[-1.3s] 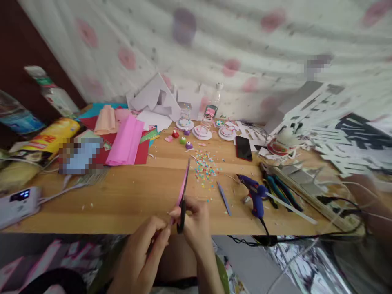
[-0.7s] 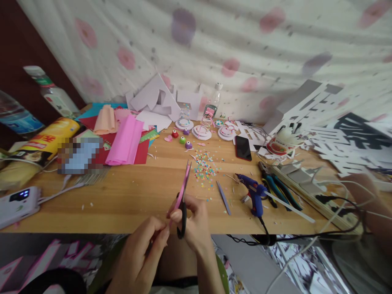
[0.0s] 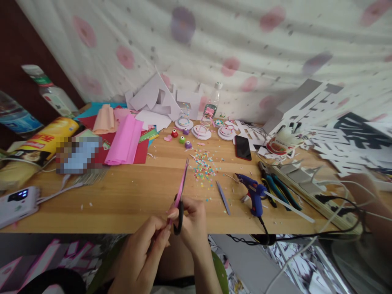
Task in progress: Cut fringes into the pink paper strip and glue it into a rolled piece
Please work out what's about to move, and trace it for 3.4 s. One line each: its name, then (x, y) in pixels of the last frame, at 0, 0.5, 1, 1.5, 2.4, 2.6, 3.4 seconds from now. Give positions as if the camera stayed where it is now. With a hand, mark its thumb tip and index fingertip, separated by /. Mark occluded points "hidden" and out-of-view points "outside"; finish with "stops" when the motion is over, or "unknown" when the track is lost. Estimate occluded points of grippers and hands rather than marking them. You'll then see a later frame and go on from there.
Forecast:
pink paper strip: (176, 205) (173, 207) (175, 226) (163, 235) (148, 260) (166, 224) (190, 186)
black-handled scissors: (181, 199) (197, 193) (208, 197) (228, 190) (211, 195) (215, 190) (332, 208)
left hand: (168, 228)/(168, 239) (167, 225)/(162, 244) unknown
right hand: (164, 205)/(174, 221) (175, 201)/(172, 203) (174, 206)/(177, 212) (197, 190)/(196, 206) (179, 200)/(182, 209) (183, 195)/(183, 206) (269, 192)/(265, 201)

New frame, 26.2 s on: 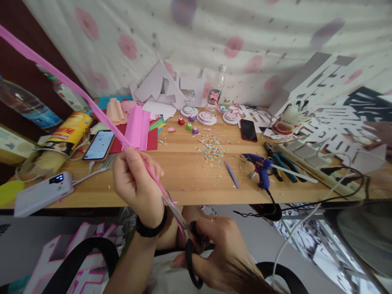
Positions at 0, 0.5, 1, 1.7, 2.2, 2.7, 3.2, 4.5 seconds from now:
pink paper strip: (110, 125) (111, 130) (115, 128) (157, 141) (161, 137) (167, 146) (168, 148) (162, 153)
black-handled scissors: (186, 229) (186, 228) (196, 221) (208, 196) (193, 201) (196, 202) (194, 204) (192, 209)
left hand: (132, 146)/(150, 166) (130, 152)/(146, 169) (137, 147)/(151, 166) (167, 152)/(170, 165) (175, 156)/(177, 171) (178, 161)/(177, 175) (178, 161)/(182, 170) (176, 162)/(172, 173)
right hand: (178, 245)/(197, 251) (180, 244)/(197, 249) (185, 238)/(200, 240) (190, 204)/(195, 218) (187, 217)/(204, 222) (195, 216)/(208, 221) (188, 214)/(209, 224) (190, 227)/(203, 228)

